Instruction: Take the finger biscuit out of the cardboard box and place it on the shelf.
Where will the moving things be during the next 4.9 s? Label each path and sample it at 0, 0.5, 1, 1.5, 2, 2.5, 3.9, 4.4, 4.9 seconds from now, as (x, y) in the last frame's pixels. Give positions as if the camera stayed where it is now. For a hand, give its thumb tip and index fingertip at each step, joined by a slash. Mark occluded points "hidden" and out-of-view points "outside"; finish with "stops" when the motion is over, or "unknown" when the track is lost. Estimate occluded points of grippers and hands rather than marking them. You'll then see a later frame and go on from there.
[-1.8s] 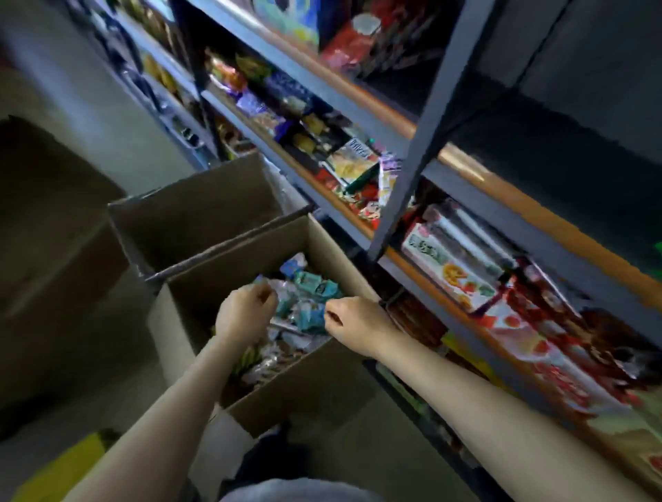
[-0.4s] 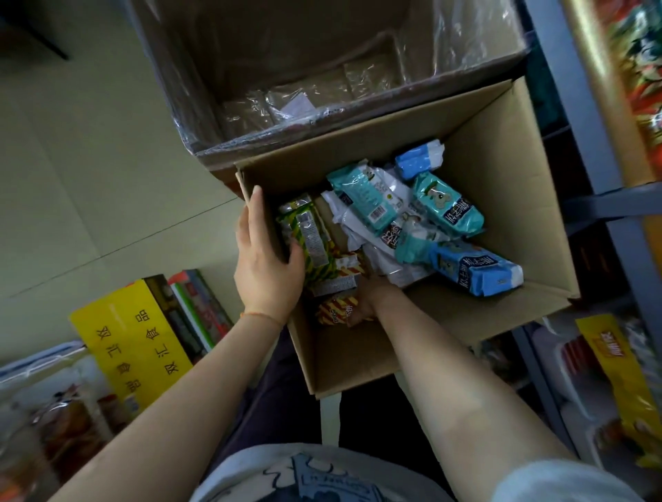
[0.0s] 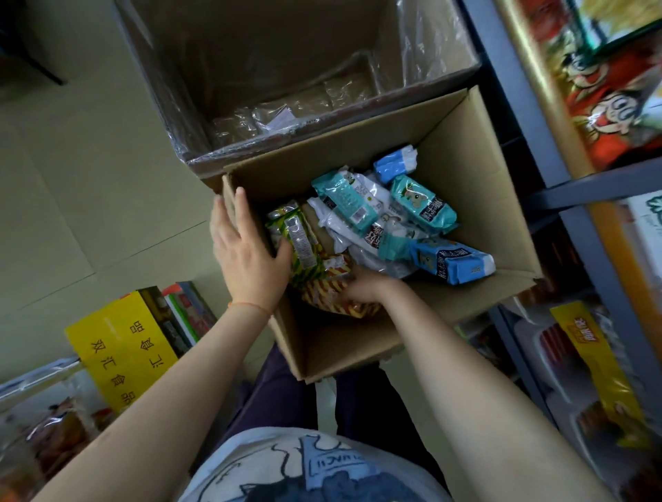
red and yellow striped finger biscuit pack: (333, 290) (530, 199) hidden hidden hidden hidden hidden hidden hidden
blue bear biscuit pack: (451, 261) (451, 261) (451, 261) (451, 261) (451, 261) (451, 261) (451, 261) (434, 255) (436, 256)
left hand: (282, 237)/(240, 192) (521, 204)/(490, 172) unknown
right hand: (333, 297)/(347, 274) (605, 255)/(611, 202) unknown

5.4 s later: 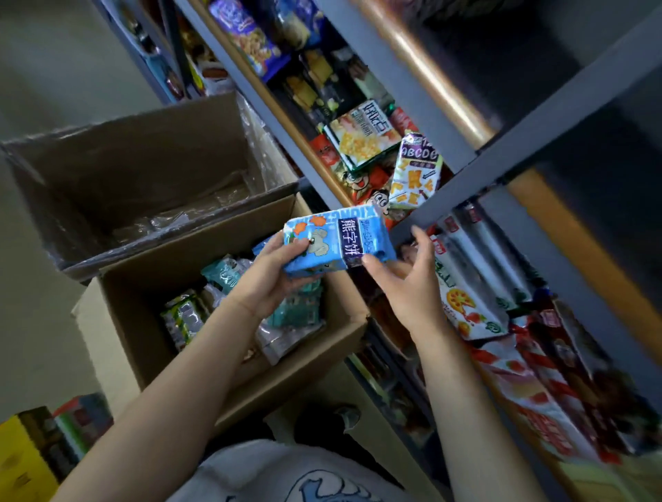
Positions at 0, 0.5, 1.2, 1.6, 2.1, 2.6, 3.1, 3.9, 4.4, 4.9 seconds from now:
blue bear biscuit pack: (337, 240) (499, 302) outside outside outside outside stops
green and yellow striped finger biscuit pack: (186, 320) (186, 320) (186, 320) (186, 320) (186, 320) (186, 320) (186, 320) (178, 322) (184, 283) (387, 340)
left hand: (308, 244)/(312, 233) (473, 320)/(449, 266) outside outside outside (527, 186)/(521, 203) (166, 315)/(119, 290) (159, 317)/(129, 305) (207, 284)/(164, 261) (339, 250)/(406, 275)
right hand: (357, 258)/(402, 227) (545, 273)/(504, 257) outside outside outside (595, 220)/(592, 220) (254, 314)/(254, 316) (183, 341)/(200, 337) (213, 294)/(218, 281) (430, 289)/(412, 278)

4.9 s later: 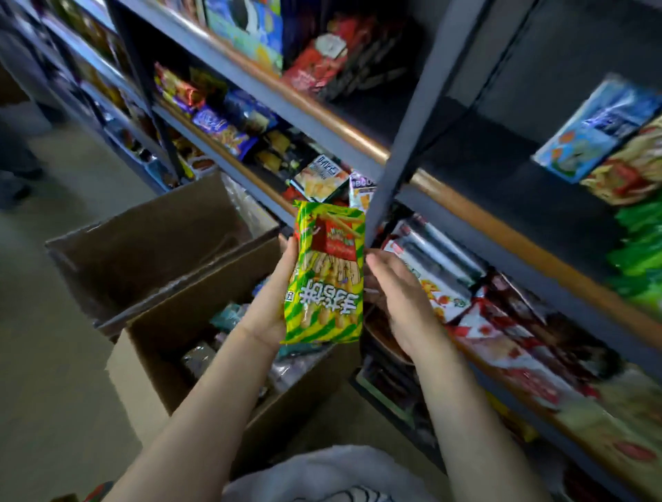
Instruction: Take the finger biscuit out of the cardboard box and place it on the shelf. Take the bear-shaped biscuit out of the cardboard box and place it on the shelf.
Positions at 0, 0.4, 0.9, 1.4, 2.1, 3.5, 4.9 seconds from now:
green and yellow striped finger biscuit pack: (325, 273) (434, 272) (522, 299) (608, 202) outside hidden outside
teal bear biscuit pack: (286, 303) (286, 303) (286, 303) (286, 303) (286, 303) (286, 303) (380, 284)
left hand: (296, 239)/(348, 250) (392, 244)/(428, 250) (517, 324)/(499, 273) (600, 197)/(560, 183) (604, 179)/(612, 158) (233, 337)/(232, 348) (392, 276)/(392, 270)
right hand: (362, 253)/(355, 253) (447, 300)/(434, 291) (543, 270)/(562, 258) (616, 246)/(621, 229) (628, 192)/outside (296, 317)/(295, 318) (422, 248)/(419, 244)

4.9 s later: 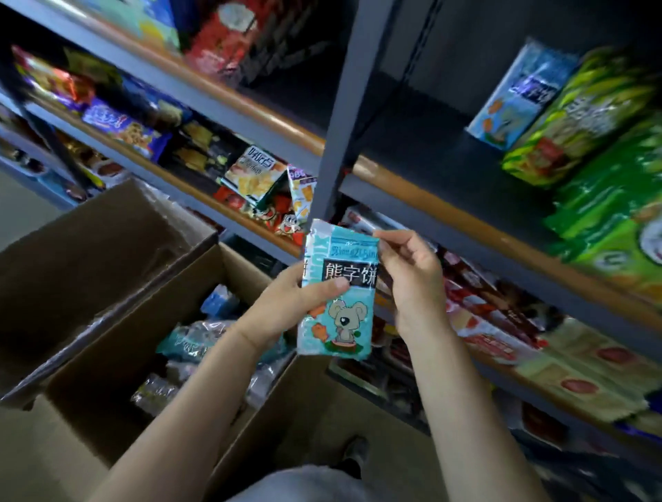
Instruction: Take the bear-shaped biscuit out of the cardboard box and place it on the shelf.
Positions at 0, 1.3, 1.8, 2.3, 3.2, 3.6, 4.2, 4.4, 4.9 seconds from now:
teal bear biscuit pack: (338, 290) (504, 118) (523, 100) (557, 81) stops
teal bear biscuit pack: hidden hidden hidden hidden (246, 346) (247, 346) (203, 303) (234, 281) (403, 245)
left hand: (349, 282)/(349, 272) (490, 137)/(479, 125) (501, 121)/(484, 113) (476, 136)/(479, 139) (140, 394)/(132, 395) (139, 393)/(134, 401) (182, 315)/(191, 307) (225, 290)/(230, 276) (371, 262)/(344, 196)
right hand: (375, 244)/(373, 241) (518, 160)/(511, 145) (514, 155)/(520, 140) (537, 149)/(527, 152) (240, 336)/(237, 352) (232, 334)/(241, 349) (229, 306)/(187, 324) (282, 274)/(232, 287) (407, 247)/(426, 219)

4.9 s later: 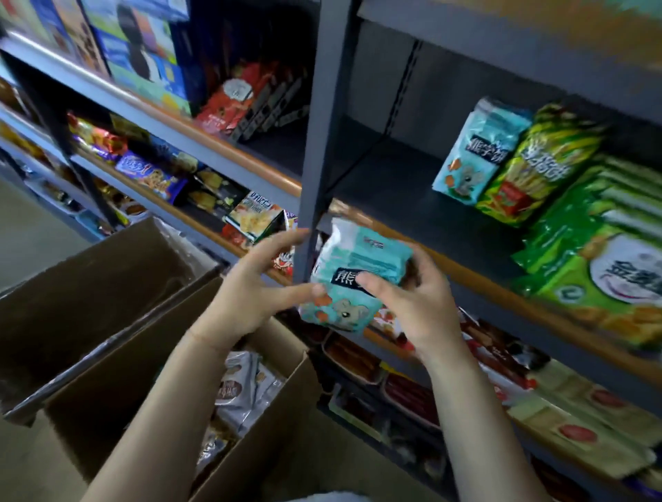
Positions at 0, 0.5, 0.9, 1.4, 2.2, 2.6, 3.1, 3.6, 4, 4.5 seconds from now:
teal bear biscuit pack: (354, 275) (481, 193) (515, 201) (493, 184) (464, 164) stops
teal bear biscuit pack: (235, 383) (235, 383) (235, 383) (235, 383) (235, 383) (235, 383) (235, 383) (231, 386) (225, 391) (282, 323)
left hand: (324, 289)/(308, 233) (499, 207)/(473, 172) (529, 208)/(509, 185) (497, 189)/(488, 170) (439, 157)/(439, 142) (231, 285)/(237, 290) (143, 367)/(114, 340) (144, 378)/(115, 346) (142, 379)/(116, 346) (242, 345)/(222, 296)
right hand: (358, 277)/(375, 252) (518, 242)/(527, 221) (520, 247)/(541, 221) (508, 232)/(528, 204) (469, 213)/(466, 195) (285, 293)/(280, 299) (208, 387)/(207, 389) (189, 374)/(196, 378) (184, 362)/(209, 373) (243, 298)/(260, 298)

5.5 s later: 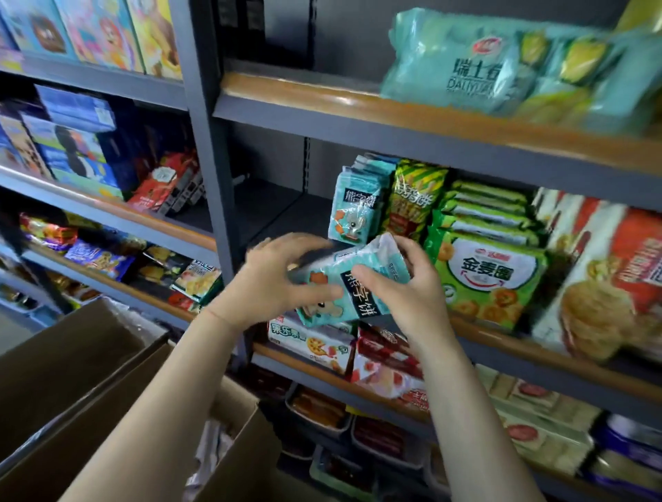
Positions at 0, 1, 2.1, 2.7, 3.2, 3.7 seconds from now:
teal bear biscuit pack: (350, 283) (404, 208) (408, 207) (383, 205) (346, 216) (329, 212)
left hand: (345, 289)/(337, 240) (396, 219)/(393, 217) (351, 227)/(347, 197) (344, 215)/(352, 204) (332, 225)/(340, 206) (305, 216)/(305, 202)
right hand: (353, 268)/(377, 240) (385, 242)/(409, 218) (390, 238)/(410, 195) (362, 232)/(389, 199) (343, 229)/(378, 207) (332, 225)/(353, 214)

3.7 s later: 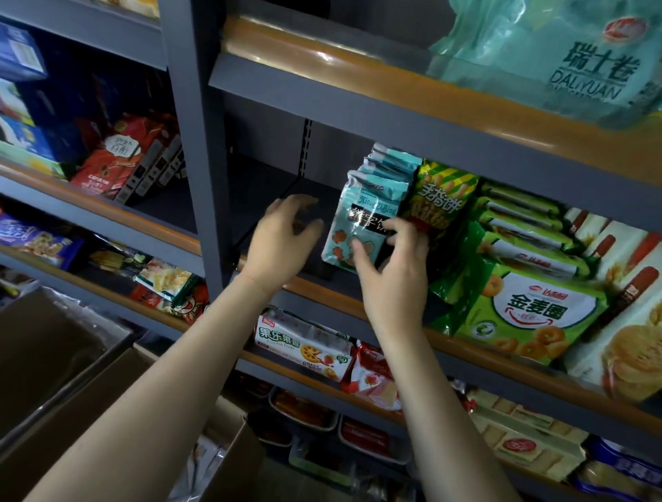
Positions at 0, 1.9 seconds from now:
left hand: (318, 221)/(317, 203) outside
right hand: (357, 240)/(382, 226) outside

